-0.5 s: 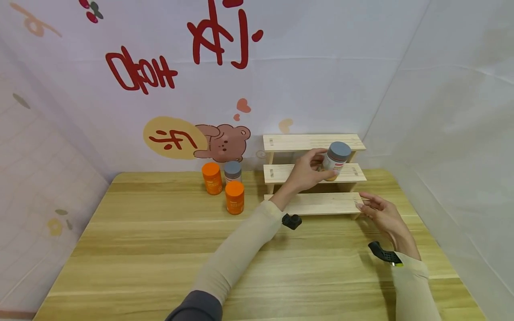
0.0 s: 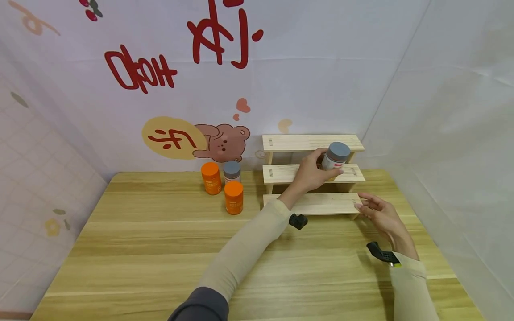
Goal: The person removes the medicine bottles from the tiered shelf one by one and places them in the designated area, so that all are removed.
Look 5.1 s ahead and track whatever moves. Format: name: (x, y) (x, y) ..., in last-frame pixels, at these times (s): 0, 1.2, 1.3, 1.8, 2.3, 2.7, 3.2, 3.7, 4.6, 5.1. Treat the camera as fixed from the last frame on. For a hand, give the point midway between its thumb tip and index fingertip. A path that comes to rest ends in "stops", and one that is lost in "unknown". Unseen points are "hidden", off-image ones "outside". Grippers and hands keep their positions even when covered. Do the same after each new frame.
white medicine bottle with gray cap: (335, 160) (321, 168) (317, 170) (299, 175) (274, 175) (251, 172) (222, 170) (207, 176) (207, 198) (208, 197)
left hand: (339, 160) (327, 166) (324, 168) (304, 176) (278, 173) (254, 172) (226, 172) (210, 178) (207, 197) (208, 198)

